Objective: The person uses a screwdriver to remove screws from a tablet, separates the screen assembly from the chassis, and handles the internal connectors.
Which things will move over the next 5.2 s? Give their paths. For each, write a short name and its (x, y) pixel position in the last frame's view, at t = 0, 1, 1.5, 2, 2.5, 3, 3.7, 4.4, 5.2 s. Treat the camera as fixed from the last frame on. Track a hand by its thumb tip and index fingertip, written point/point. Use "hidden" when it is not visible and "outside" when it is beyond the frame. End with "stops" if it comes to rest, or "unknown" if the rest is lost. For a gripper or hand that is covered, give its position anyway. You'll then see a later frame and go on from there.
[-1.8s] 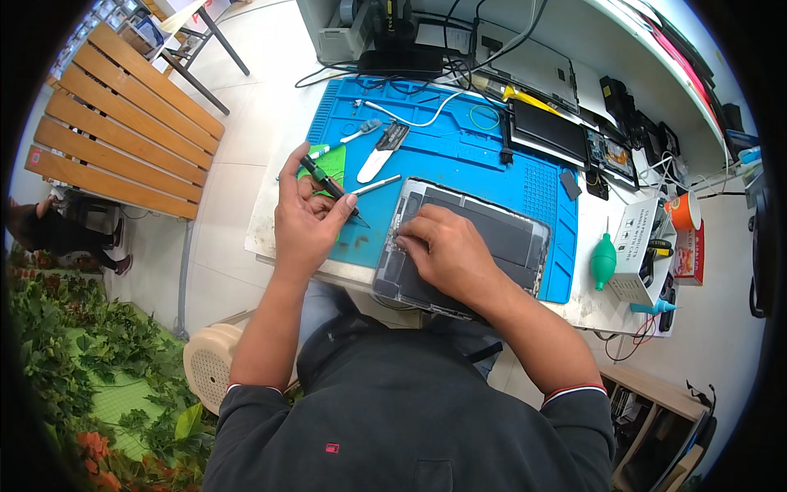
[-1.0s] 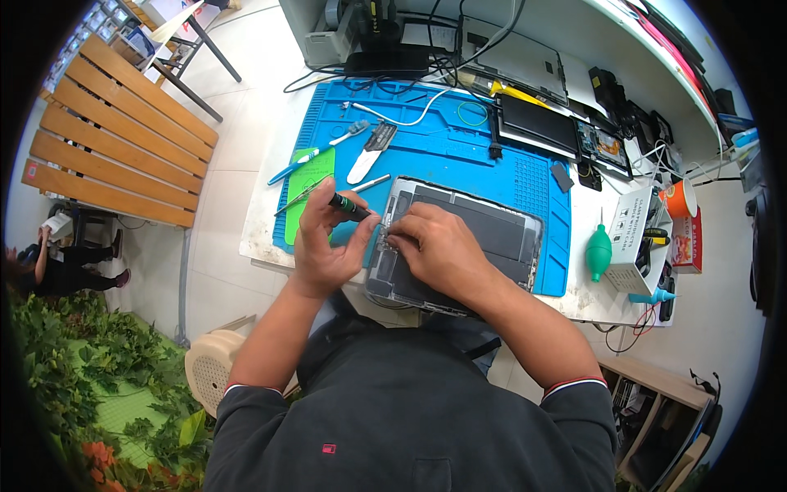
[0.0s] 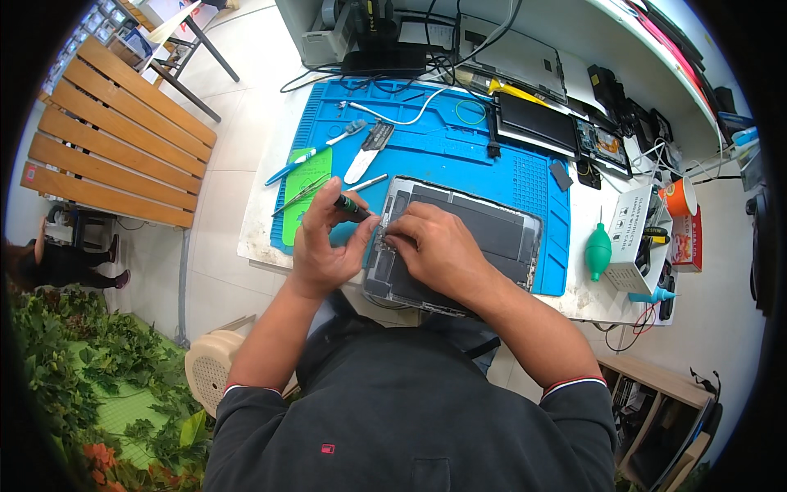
black and green precision screwdriver: (360, 213) (397, 213) (387, 209) (384, 208) (312, 188) (323, 148) (557, 153) (555, 140) (311, 201)
left hand: (373, 222)/(336, 176) (381, 225)/(400, 187) (385, 222)/(403, 193) (382, 221)/(403, 193) (322, 202)/(282, 140) (317, 144)/(324, 124) (560, 174)/(565, 131) (563, 160)/(557, 110) (320, 208)/(278, 159)
right hand: (393, 241)/(395, 236) (394, 241)/(393, 234) (392, 242)/(393, 234) (393, 242)/(392, 233) (390, 240)/(389, 231) (415, 263)/(423, 246) (544, 278)/(552, 273) (546, 276)/(554, 271) (413, 255)/(412, 236)

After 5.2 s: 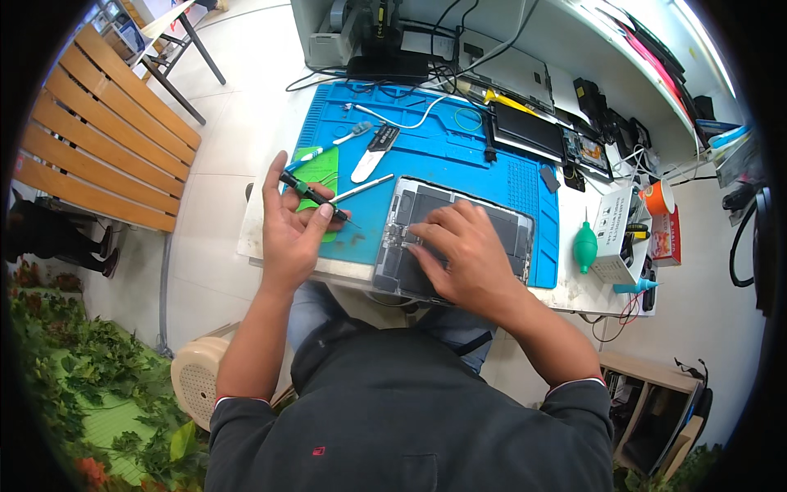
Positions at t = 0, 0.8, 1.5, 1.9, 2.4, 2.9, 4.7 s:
black and green precision screwdriver: (317, 199) (321, 198) (317, 201) (311, 203) (322, 206) (332, 197) (385, 217)
left hand: (327, 206)/(284, 156) (329, 204)/(289, 156) (332, 208)/(282, 161) (325, 210)/(274, 164) (337, 216)/(278, 170) (342, 199)/(287, 157) (398, 231)/(332, 162)
right hand: (419, 251)/(418, 233) (373, 251)/(368, 233) (406, 322)/(405, 310) (470, 332)/(454, 340) (462, 314)/(441, 322) (412, 257)/(419, 237) (430, 261)/(427, 251)

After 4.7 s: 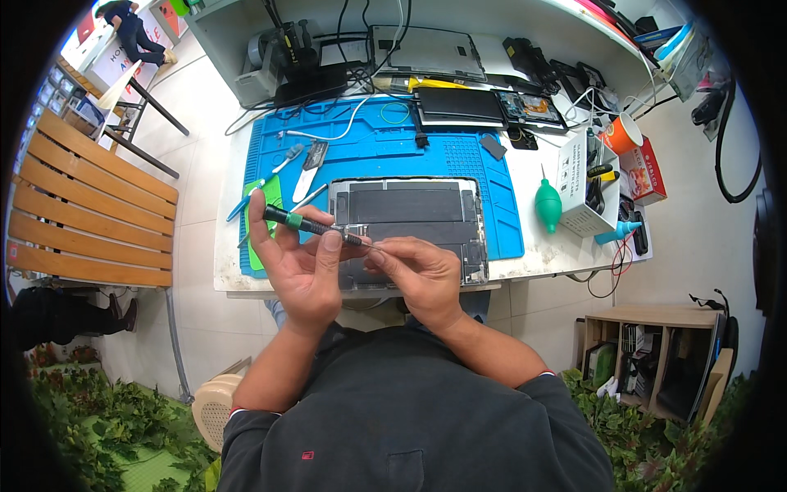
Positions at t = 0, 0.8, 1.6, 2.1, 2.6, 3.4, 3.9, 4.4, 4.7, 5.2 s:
black and green precision screwdriver: (315, 228) (330, 233) (307, 221) (304, 218) (309, 220) (317, 224) (299, 225) (297, 227) (306, 217) (288, 229)
left hand: (330, 237)/(257, 192) (351, 245)/(277, 195) (318, 226)/(265, 192) (318, 222)/(269, 189) unknown
right hand: (377, 258)/(372, 249) (381, 259)/(380, 247) (369, 269)/(365, 240) (356, 275)/(357, 229) (357, 275)/(357, 230) (393, 300)/(390, 277) (497, 258)/(499, 250) (495, 257)/(494, 249) (500, 258)/(498, 251) (502, 247)/(500, 241)

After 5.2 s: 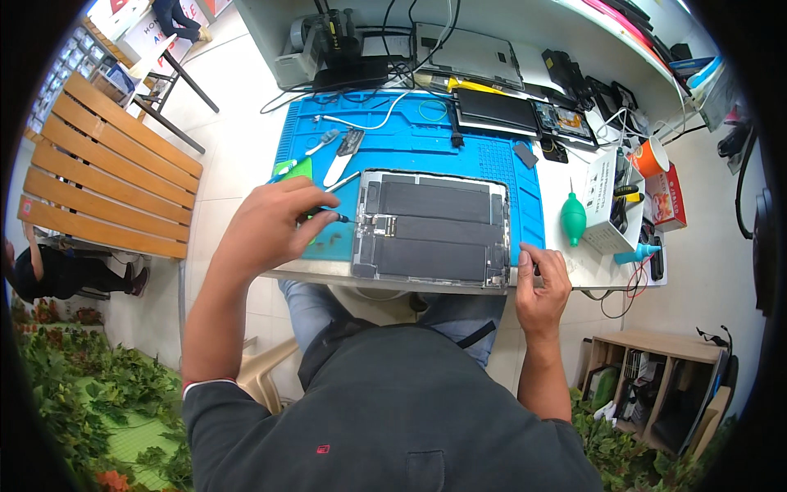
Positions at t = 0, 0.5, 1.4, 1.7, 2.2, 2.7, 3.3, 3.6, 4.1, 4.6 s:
opened tablet chassis: (432, 229) (432, 229) (432, 229) (432, 229) (432, 229) (432, 229) (432, 230) (434, 232) (425, 253) (418, 247)
left hand: (326, 215)/(328, 206) (342, 228)/(338, 217) (363, 238)/(373, 226) (363, 241)/(371, 230) (369, 236)/(368, 216) (355, 280)/(341, 247) (358, 289)/(347, 277) (358, 274)/(345, 254) (356, 214)/(348, 193) (396, 200)/(394, 183)
right hand: (524, 255)/(523, 249) (467, 298)/(468, 290) (437, 286)/(437, 276) (431, 279)/(431, 266) (426, 267)/(425, 245) (462, 196)/(461, 191) (457, 177)/(460, 174) (472, 186)/(471, 183) (482, 252)/(478, 234) (468, 235)/(471, 223)

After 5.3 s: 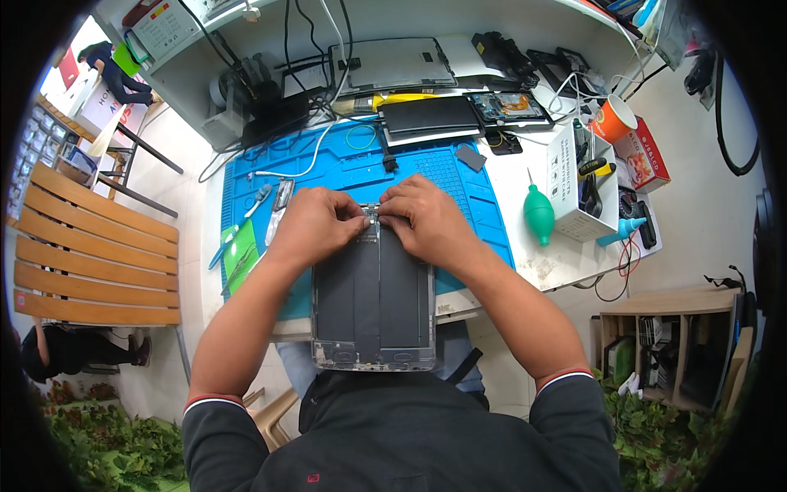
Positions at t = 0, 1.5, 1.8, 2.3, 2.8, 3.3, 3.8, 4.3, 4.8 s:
left hand: (364, 223)/(356, 218) (351, 238)/(365, 227) (358, 228)/(364, 219) (361, 222)/(362, 217) (358, 225)/(366, 220) (345, 236)/(364, 224) (347, 236)/(361, 228) (364, 225)/(363, 217) (363, 213)/(363, 209)

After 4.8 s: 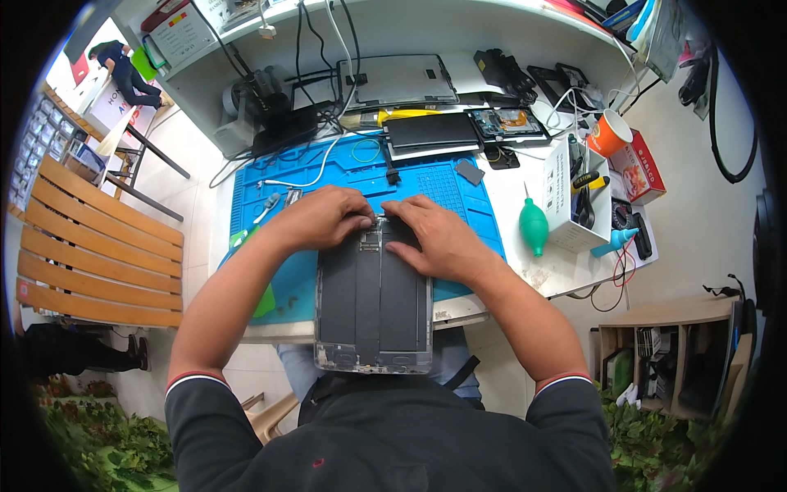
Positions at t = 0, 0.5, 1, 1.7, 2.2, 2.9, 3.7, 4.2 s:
left hand: (366, 224)/(367, 220) (369, 225)/(368, 221) (367, 235)/(369, 227) (352, 248)/(369, 235) (356, 250)/(371, 236) (343, 248)/(366, 236) (350, 247)/(366, 238) (359, 240)/(369, 231)
right hand: (392, 247)/(387, 207) (393, 247)/(387, 210) (394, 248)/(389, 220) (393, 249)/(390, 227) (394, 249)/(390, 226) (392, 248)/(382, 232) (397, 248)/(385, 231) (393, 250)/(383, 214)

